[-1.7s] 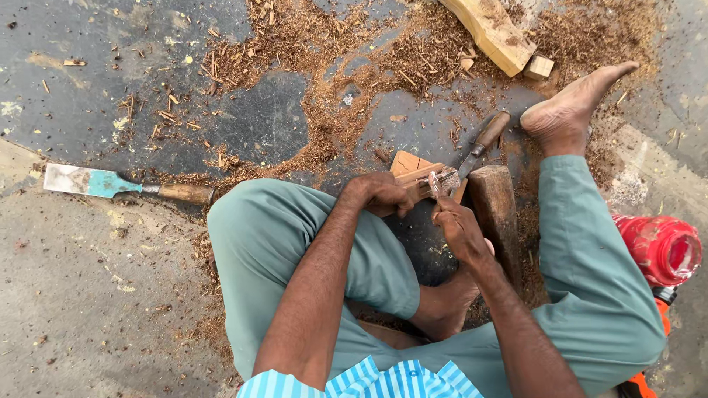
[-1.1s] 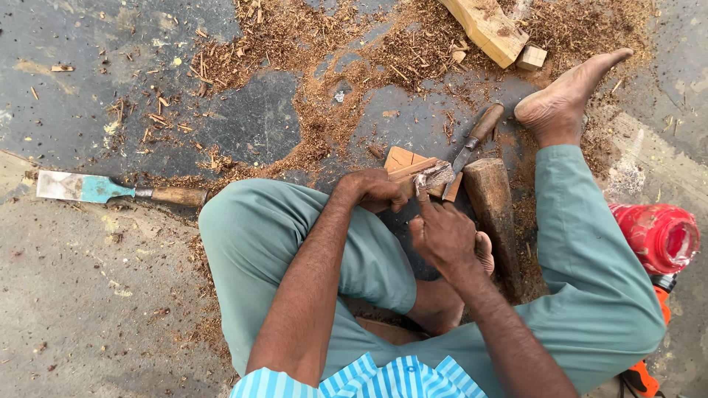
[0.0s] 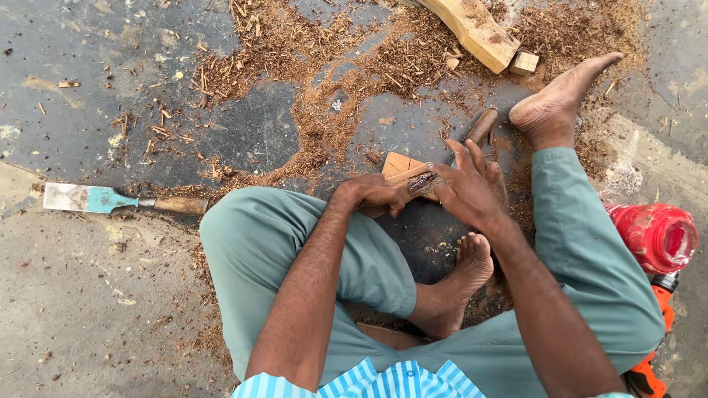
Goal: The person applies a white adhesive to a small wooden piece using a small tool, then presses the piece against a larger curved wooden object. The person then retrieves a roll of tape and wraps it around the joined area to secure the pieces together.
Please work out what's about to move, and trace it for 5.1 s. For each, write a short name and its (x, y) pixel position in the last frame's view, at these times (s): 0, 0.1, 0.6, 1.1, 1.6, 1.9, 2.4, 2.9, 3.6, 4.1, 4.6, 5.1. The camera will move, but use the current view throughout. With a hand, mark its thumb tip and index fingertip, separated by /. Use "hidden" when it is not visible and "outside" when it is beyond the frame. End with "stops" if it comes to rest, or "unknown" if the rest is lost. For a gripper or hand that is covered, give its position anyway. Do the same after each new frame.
right hand: (442, 193)/(433, 169) (443, 185)/(436, 165) (456, 183)/(434, 174) (437, 182)/(427, 162) (427, 178)/(427, 173) (436, 191)/(439, 145) (421, 172)/(420, 187) (446, 202)/(413, 170) (357, 123)/(338, 109) (368, 119)/(361, 90) (472, 200)/(440, 172) (458, 185)/(434, 174)

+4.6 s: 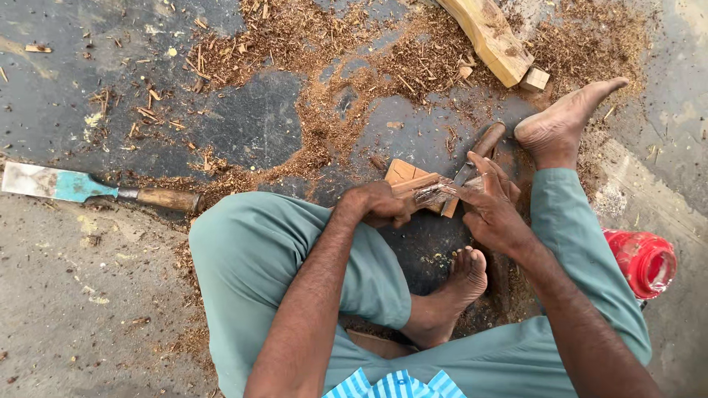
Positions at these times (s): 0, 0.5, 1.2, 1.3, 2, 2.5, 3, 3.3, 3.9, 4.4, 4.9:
right hand: (474, 217)/(446, 187) (461, 201)/(437, 187) (423, 224)/(431, 194) (414, 222)/(428, 193) (440, 226)/(428, 198) (427, 230)/(423, 201) (429, 218)/(427, 202) (435, 214)/(425, 190) (424, 237)/(423, 202) (429, 232)/(422, 202) (434, 208)/(426, 189)

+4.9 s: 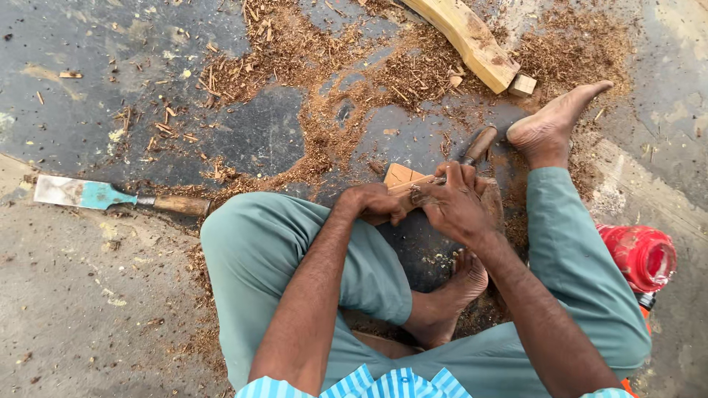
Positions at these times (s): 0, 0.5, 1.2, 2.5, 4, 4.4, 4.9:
dark wooden piece with slot: (407, 195) (409, 195) (404, 196) (394, 202) (359, 212) (357, 212) (392, 201)
left hand: (395, 221)/(386, 220) (394, 221)/(385, 219) (391, 222)/(383, 219) (380, 226)/(379, 216) (419, 194)/(389, 147) (417, 193)/(391, 144) (514, 252)/(501, 227)
right hand: (430, 207)/(422, 189) (442, 192)/(426, 167) (430, 233)/(418, 198) (425, 232)/(427, 199) (471, 242)/(484, 219) (471, 239)/(477, 219) (459, 213)/(503, 183)

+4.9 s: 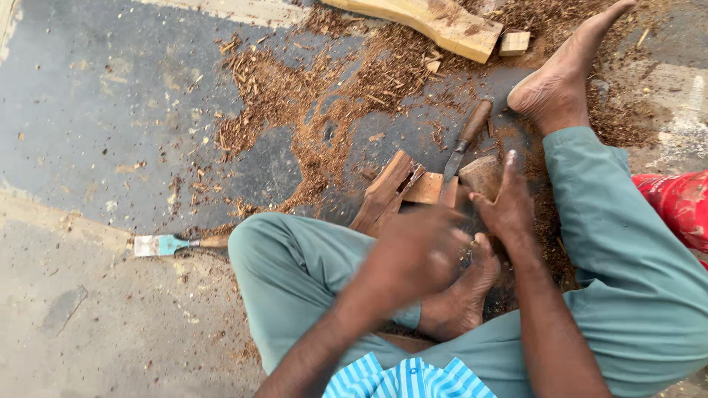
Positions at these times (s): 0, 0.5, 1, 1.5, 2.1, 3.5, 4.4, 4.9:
dark wooden piece with slot: (379, 203) (379, 203) (390, 186) (382, 194) stops
red glue jar: (675, 208) (675, 208) (675, 208) (675, 208) (675, 208) (701, 215) outside outside
narrow wood-handled chisel: (462, 145) (467, 144) (480, 149) stops
tapered wooden mallet: (485, 182) (515, 198) stops
left hand: (468, 237)/(458, 211) outside (404, 224)/(365, 181) (386, 214)/(359, 172) (369, 200)/(341, 166) (338, 207)/(321, 183) (349, 200)/(338, 174) (464, 181)/(463, 162)
right hand: (473, 195)/(518, 151) (464, 153)/(503, 122) (554, 166)/(491, 160) outside outside outside outside outside

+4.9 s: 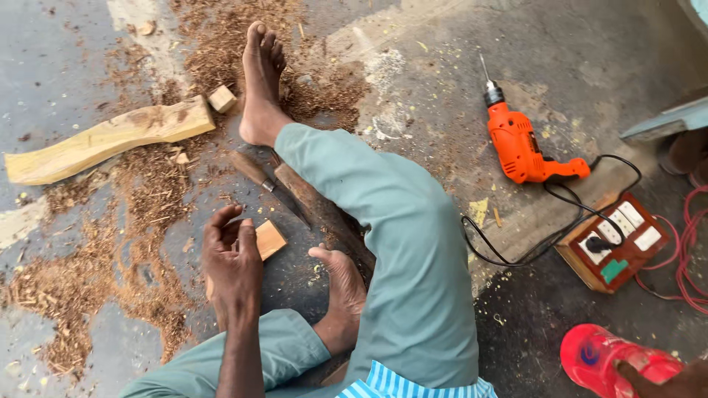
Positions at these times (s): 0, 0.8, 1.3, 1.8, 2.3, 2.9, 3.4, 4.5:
roll of masking tape: (395, 180) (395, 180) (393, 161) (391, 135) (388, 100) (200, 269) (236, 275) (261, 307)
left hand: (246, 223)/(234, 210) (183, 320)/(167, 310) (226, 298)/(214, 285) (240, 296)/(228, 283) (217, 263)/(203, 245) (199, 277)/(182, 254) (214, 267)/(217, 268) (216, 302)/(225, 297)
right hand: (605, 326)/(680, 309) (426, 153)/(426, 154) (422, 128)/(428, 137) (424, 133)/(431, 130) (405, 110)/(415, 90) (288, 234)/(265, 208) (285, 274)/(269, 227) (281, 317)/(274, 309)

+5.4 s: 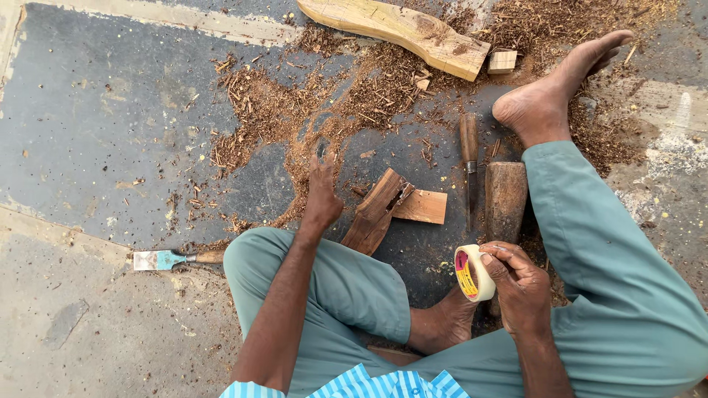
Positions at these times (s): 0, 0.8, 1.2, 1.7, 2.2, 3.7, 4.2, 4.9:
dark wooden piece with slot: (373, 217) (421, 276) (360, 296) (388, 294) (390, 293) (385, 276) (377, 259) (366, 248)
roll of masking tape: (473, 272) (449, 220) (439, 210) (430, 210) (433, 209) (431, 219) (442, 234) (438, 245)
left hand: (329, 192)/(332, 144) (446, 289)/(412, 227) (434, 239)/(424, 226) (437, 242)/(430, 224) (448, 244)/(436, 228) (417, 232)/(424, 218) (409, 208)/(410, 215) (396, 191)/(395, 201)
right hand: (485, 261)/(484, 251) (456, 230)/(454, 216) (450, 235)/(446, 214) (455, 232)/(452, 204) (458, 235)/(449, 210) (465, 256)/(443, 228) (448, 269)/(451, 243) (446, 276)/(446, 246)

